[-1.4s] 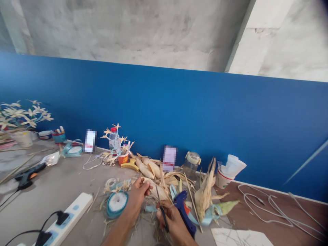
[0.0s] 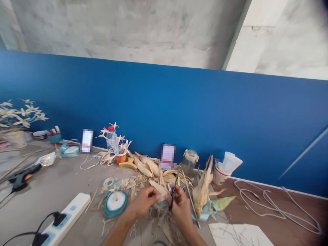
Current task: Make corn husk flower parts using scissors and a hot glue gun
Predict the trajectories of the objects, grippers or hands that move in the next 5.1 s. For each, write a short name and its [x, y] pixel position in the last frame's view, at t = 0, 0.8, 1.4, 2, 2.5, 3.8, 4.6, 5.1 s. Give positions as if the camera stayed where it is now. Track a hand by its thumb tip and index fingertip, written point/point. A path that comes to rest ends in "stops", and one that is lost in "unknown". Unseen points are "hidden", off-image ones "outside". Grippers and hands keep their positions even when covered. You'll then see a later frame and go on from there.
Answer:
black-handled scissors: [173, 191] [160, 206] [161, 204] [164, 202] [167, 199] [172, 194] [174, 190] [166, 200]
small corn husk piece: [162, 197] [155, 187] [156, 188] [157, 189] [157, 189] [161, 191] [163, 194] [156, 187]
left hand: [160, 195]/[155, 199] [156, 184]/[153, 189] [158, 186]/[154, 191] [156, 184]/[153, 190] [155, 183]/[154, 185] [161, 188]/[160, 191] [166, 197]/[165, 193] [155, 183]/[152, 190]
right hand: [166, 194]/[171, 185] [157, 209]/[155, 201] [157, 207]/[153, 198] [158, 202]/[157, 199] [163, 198]/[164, 190] [166, 196]/[170, 189] [167, 192]/[170, 185] [161, 205]/[161, 195]

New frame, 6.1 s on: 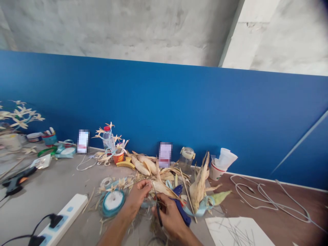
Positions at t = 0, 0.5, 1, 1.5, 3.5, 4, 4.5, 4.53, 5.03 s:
black-handled scissors: [160, 202] [158, 204] [158, 203] [164, 196] [156, 205] [154, 208] [154, 205] stops
small corn husk piece: [152, 186] [152, 186] [151, 185] [149, 184] [148, 183] [147, 183] stops

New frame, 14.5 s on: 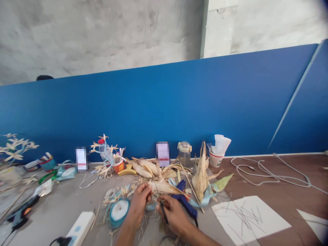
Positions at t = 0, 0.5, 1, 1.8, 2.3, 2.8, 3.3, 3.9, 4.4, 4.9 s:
black-handled scissors: [161, 203] [160, 206] [158, 208] [158, 207] [158, 208] [163, 200] [169, 193] [170, 189] [172, 186] [170, 190]

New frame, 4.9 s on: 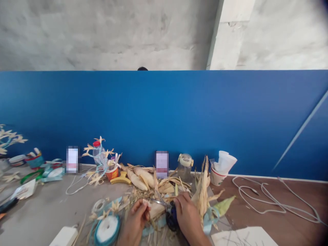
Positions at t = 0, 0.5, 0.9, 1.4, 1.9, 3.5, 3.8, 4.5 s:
black-handled scissors: [167, 207] [167, 207] [167, 207] [167, 207] [166, 209] [170, 205] [171, 205] [159, 219]
small corn husk piece: [147, 204] [147, 204] [145, 204] [144, 201] [148, 204] [159, 207] [160, 208] [150, 204]
left hand: [148, 201]/[148, 206] [148, 203]/[149, 210] [146, 200]/[147, 209] [144, 198]/[145, 204] [149, 200]/[149, 207] [159, 208]/[158, 216] [162, 211]/[159, 213] [150, 202]/[150, 206]
right hand: [178, 197]/[174, 199] [170, 203]/[172, 213] [179, 200]/[172, 208] [176, 196]/[172, 188] [173, 221]/[168, 206] [165, 209]/[166, 195] [167, 207]/[166, 195] [157, 224]/[154, 215]

